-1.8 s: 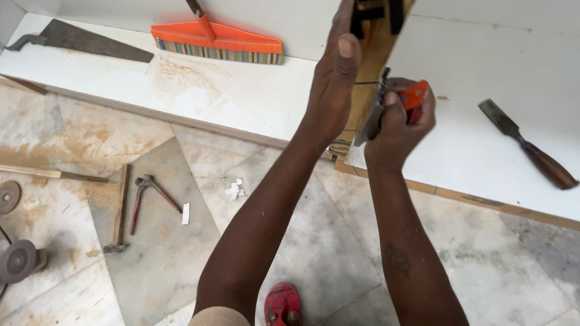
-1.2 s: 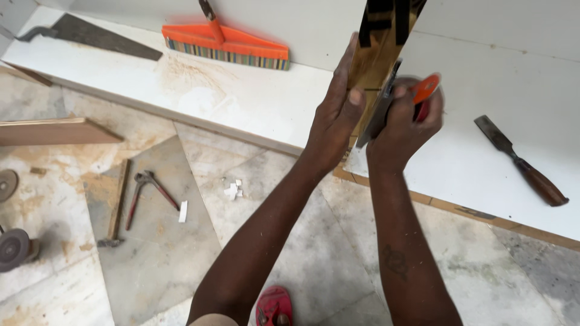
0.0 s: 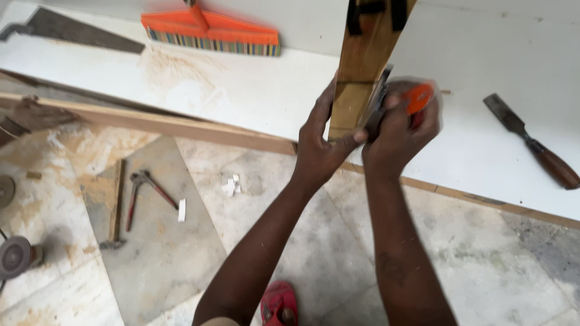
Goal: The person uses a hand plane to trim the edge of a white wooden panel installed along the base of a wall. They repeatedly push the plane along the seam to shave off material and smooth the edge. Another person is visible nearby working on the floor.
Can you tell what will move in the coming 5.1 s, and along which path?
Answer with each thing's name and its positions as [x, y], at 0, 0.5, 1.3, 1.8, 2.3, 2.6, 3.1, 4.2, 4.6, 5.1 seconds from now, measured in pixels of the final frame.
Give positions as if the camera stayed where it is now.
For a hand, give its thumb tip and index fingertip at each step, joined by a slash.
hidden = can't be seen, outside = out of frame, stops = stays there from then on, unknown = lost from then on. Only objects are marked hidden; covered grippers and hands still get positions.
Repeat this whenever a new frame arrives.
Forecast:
red and black hand plane: [391, 105] [385, 108] [382, 140] [407, 135] [396, 140] [395, 145] [379, 170] [377, 177] [386, 166] [386, 165]
left hand: [362, 138]/[335, 86] [360, 145]/[286, 80] [348, 138]/[382, 109] [373, 126]/[366, 114] [361, 128]/[353, 122] [365, 136]/[355, 129] [368, 154]/[353, 153] [370, 171]/[356, 161] [364, 148]/[352, 145] [369, 153]/[356, 149]
right hand: [397, 104]/[394, 103] [381, 116]/[380, 113] [365, 128]/[366, 134] [380, 116]/[391, 120] [365, 161]/[377, 131] [363, 161]/[378, 132] [351, 171]/[367, 148] [353, 173]/[363, 159] [359, 162]/[370, 147] [361, 164]/[369, 152]

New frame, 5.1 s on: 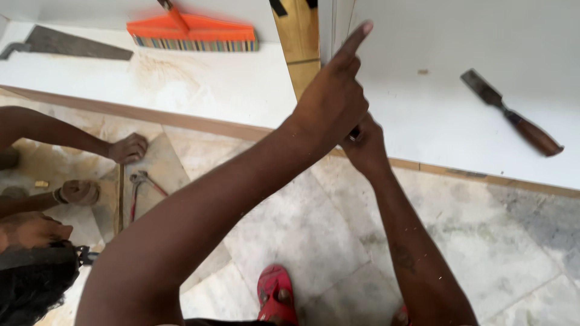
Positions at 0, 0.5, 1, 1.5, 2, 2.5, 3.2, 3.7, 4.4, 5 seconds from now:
red and black hand plane: [354, 132] [345, 148] [344, 159] [350, 141] [359, 104] [344, 152] [344, 68] [346, 120] [374, 81] outside
left hand: [333, 120]/[321, 118] [332, 129]/[321, 127] [335, 154]/[324, 148] [324, 123]/[313, 117] [329, 85]/[320, 82] [327, 139]/[319, 131] [302, 86]/[286, 68] [319, 87]/[279, 42] [307, 56]/[250, 3] outside
right hand: [335, 135]/[343, 124] [328, 145]/[337, 131] [326, 162]/[335, 148] [334, 141]/[339, 130] [332, 117]/[343, 96] [324, 152]/[335, 127] [317, 97]/[346, 49] [336, 138]/[343, 121] [367, 102]/[369, 84] outside

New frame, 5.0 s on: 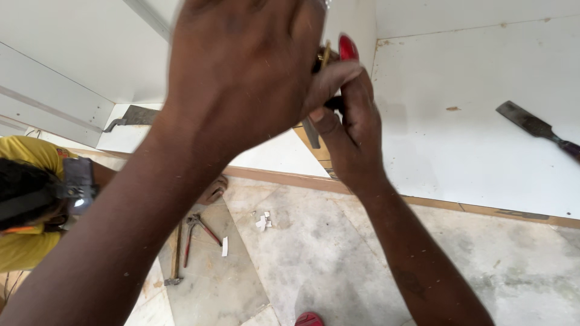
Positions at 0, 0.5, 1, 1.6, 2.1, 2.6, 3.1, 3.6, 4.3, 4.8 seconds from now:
red and black hand plane: [333, 65] [340, 91] [337, 126] [344, 135] [338, 136] [346, 175] [345, 100] [351, 177] [349, 186] [345, 141]
left hand: [347, 69]/[305, 13] [328, 112]/[310, 60] [334, 119]/[313, 74] [340, 148]/[320, 111] [321, 130]/[306, 110] [334, 176]/[327, 154] [317, 122]/[313, 84] [339, 176]/[334, 156] [340, 181]/[332, 164] [318, 152]/[314, 133]
right hand: [312, 104]/[315, 81] [314, 138]/[328, 114] [324, 136]/[332, 110] [329, 153]/[340, 126] [324, 151]/[329, 128] [335, 182]/[339, 163] [330, 133]/[345, 96] [339, 186]/[345, 164] [337, 188]/[346, 165] [333, 167]/[344, 130]

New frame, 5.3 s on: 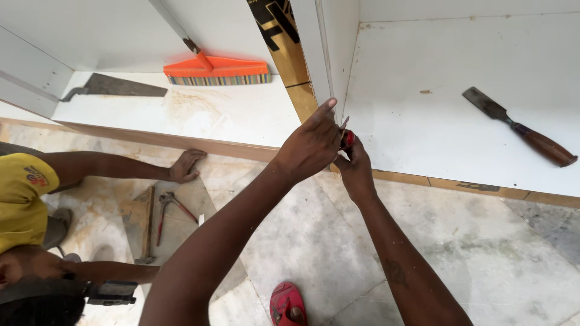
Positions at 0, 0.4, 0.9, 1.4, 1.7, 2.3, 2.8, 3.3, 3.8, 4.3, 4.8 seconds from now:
red and black hand plane: [344, 141] [342, 120] [346, 152] [378, 133] [369, 134] [334, 56] [347, 77] [337, 129] [327, 117] [321, 57] [306, 13]
left hand: [337, 134]/[329, 128] [331, 120]/[324, 102] [335, 148]/[333, 137] [319, 124]/[309, 129] [324, 126]/[320, 128] [317, 42]/[303, 2] [323, 71]/[316, 68] [316, 103]/[318, 80] [303, 61]/[293, 71] outside outside
right hand: [331, 152]/[335, 128] [329, 138]/[340, 108] [338, 165]/[342, 146] [372, 144]/[374, 134] [360, 142]/[366, 127] [309, 78]/[321, 42] [325, 104]/[336, 76] [332, 140]/[336, 125] [325, 130]/[328, 112] [322, 86]/[328, 52] [306, 48]/[310, 22]

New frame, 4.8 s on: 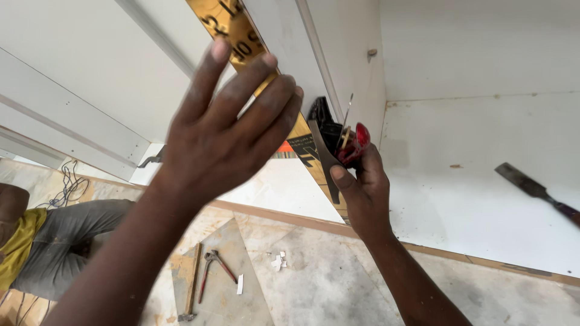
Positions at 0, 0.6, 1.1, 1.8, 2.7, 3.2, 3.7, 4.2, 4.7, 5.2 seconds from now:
red and black hand plane: [337, 143] [330, 127] hidden hidden [330, 147] [341, 166] [349, 180] [376, 206] [375, 201] [371, 199]
left hand: [296, 110]/[300, 92] [290, 78]/[286, 60] [345, 34]/[327, 13] [373, 150]/[357, 132] [368, 177]/[362, 168] [363, 97]/[352, 79] [379, 207]/[376, 193] [330, 138]/[264, 118] [317, 140]/[252, 106] [291, 81]/[210, 47]
right hand: [336, 169]/[340, 145] [326, 150]/[332, 133] [297, 73]/[300, 48] [339, 171]/[348, 142] [346, 195]/[348, 175] [331, 129]/[334, 108] [361, 219]/[360, 213] [373, 219]/[375, 204] [373, 212]/[376, 196] [369, 208]/[369, 194]

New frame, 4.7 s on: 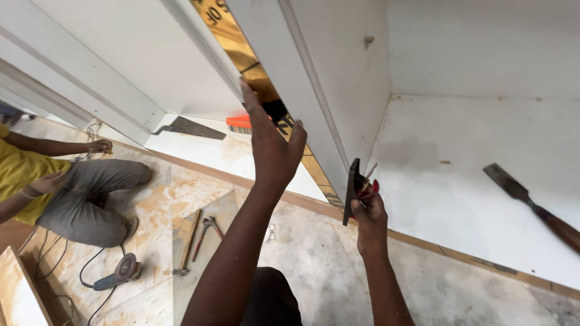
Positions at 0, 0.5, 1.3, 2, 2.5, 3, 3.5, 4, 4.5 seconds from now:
red and black hand plane: [358, 190] [355, 188] [350, 181] [280, 8] [292, 41] [332, 131] [317, 26] [354, 156] [360, 197]
left hand: [300, 124]/[241, 85] [277, 65]/[204, 27] [265, 55]/[189, 1] outside unknown
right hand: [354, 200]/[361, 186] [350, 195]/[354, 183] [345, 190]/[352, 176] [262, 35]/[280, 3] [278, 25]/[287, 13] [324, 160]/[329, 145] [311, 91]/[317, 73] [344, 186]/[346, 179] [354, 219]/[357, 210]

